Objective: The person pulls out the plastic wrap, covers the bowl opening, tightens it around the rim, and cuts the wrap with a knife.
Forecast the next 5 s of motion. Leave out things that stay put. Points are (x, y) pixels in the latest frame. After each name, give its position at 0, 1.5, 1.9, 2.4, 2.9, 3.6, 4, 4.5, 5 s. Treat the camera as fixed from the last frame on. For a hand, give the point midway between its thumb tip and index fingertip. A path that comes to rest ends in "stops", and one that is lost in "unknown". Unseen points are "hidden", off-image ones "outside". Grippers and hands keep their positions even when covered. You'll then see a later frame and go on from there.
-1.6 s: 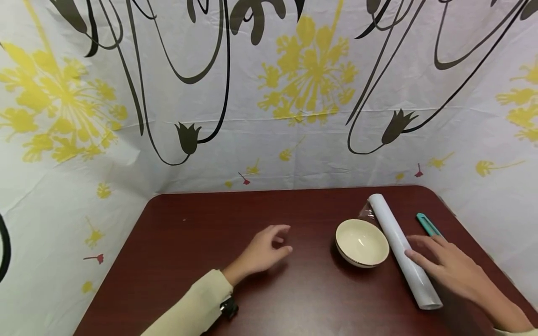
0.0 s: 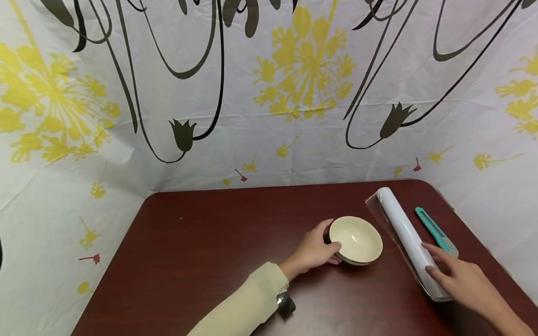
cream ceramic bowl: (356, 240) (326, 256) (321, 261) (320, 262) (320, 262) (314, 262) stops
white roll of plastic wrap: (410, 242) (362, 223) (349, 218) (330, 210) (311, 209) (300, 211) (294, 213) stops
left hand: (343, 231) (314, 246) (308, 251) (307, 251) (307, 250) (302, 251) (301, 249) (300, 247) (276, 216)
right hand: (430, 254) (389, 232) (380, 223) (362, 213) (341, 208) (330, 206) (324, 207) (326, 207) (323, 214)

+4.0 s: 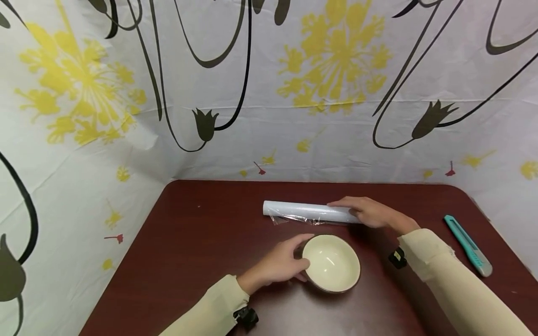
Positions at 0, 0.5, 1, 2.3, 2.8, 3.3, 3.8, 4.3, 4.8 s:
white roll of plastic wrap: (313, 212) (313, 212) (315, 211) (319, 211) (319, 213) (319, 216) stops
left hand: (318, 249) (317, 248) (294, 213) (297, 211) (297, 209) (295, 208) (294, 202) (294, 195) (296, 185)
right hand: (345, 207) (347, 207) (343, 215) (355, 208) (357, 205) (360, 204) (362, 198) (366, 193) (371, 184)

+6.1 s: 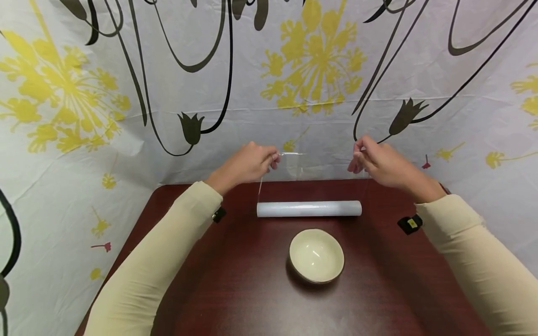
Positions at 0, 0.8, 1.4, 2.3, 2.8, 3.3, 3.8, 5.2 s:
white roll of plastic wrap: (309, 209) (310, 213) (310, 218) stops
left hand: (283, 160) (283, 160) (284, 187) (281, 241) (282, 265) (281, 286) (283, 297) (288, 296)
right hand: (358, 155) (365, 153) (379, 183) (389, 234) (386, 266) (385, 287) (375, 300) (359, 293)

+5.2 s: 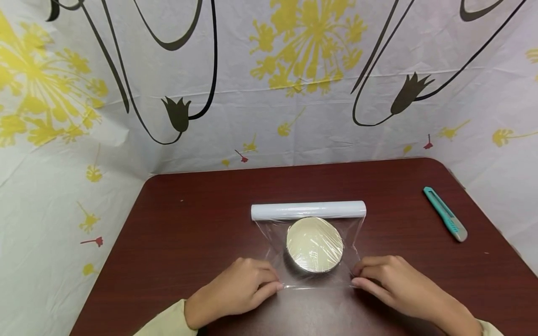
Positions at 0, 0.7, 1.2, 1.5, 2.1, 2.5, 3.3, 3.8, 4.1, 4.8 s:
left hand: (285, 289) (286, 282) (287, 278) (288, 270) (287, 264) (287, 258) (286, 247) (290, 244) (287, 240) (287, 239)
right hand: (359, 285) (349, 260) (345, 248) (344, 249) (342, 248) (342, 245) (343, 240) stops

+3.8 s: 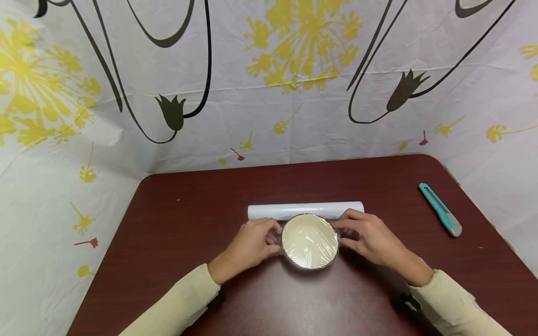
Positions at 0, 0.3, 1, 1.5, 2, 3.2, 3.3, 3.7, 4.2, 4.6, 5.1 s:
cream ceramic bowl: (310, 242) (310, 242) (310, 242) (310, 242) (310, 242) (307, 243) (307, 243) (307, 244) (306, 243) (302, 238) (297, 231)
white roll of plastic wrap: (306, 210) (306, 210) (306, 210) (306, 210) (306, 210) (306, 210) (306, 210) (308, 213) (308, 213) (309, 208) (315, 202)
left hand: (287, 243) (284, 239) (284, 237) (285, 238) (284, 237) (289, 244) (289, 244) (289, 245) (287, 243) (287, 236) (283, 226)
right hand: (339, 235) (339, 235) (339, 235) (339, 235) (340, 235) (340, 234) (344, 229) (354, 213) (354, 213) (355, 214) (357, 217)

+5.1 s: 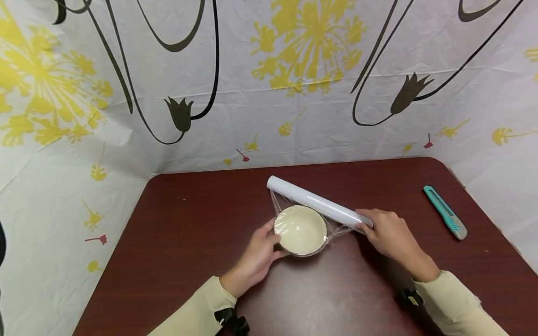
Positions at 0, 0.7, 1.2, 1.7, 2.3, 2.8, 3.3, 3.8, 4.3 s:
cream ceramic bowl: (300, 231) (295, 219) (294, 213) (294, 209) stops
white roll of plastic wrap: (319, 203) (326, 201) (333, 205) (338, 210) (339, 214) (339, 214) (341, 215) stops
left hand: (286, 226) (281, 210) (282, 199) (283, 192) (282, 189) (281, 193) stops
right hand: (361, 218) (358, 224) (350, 232) (345, 238) (336, 238) (344, 229) (343, 223) (349, 218) (346, 216)

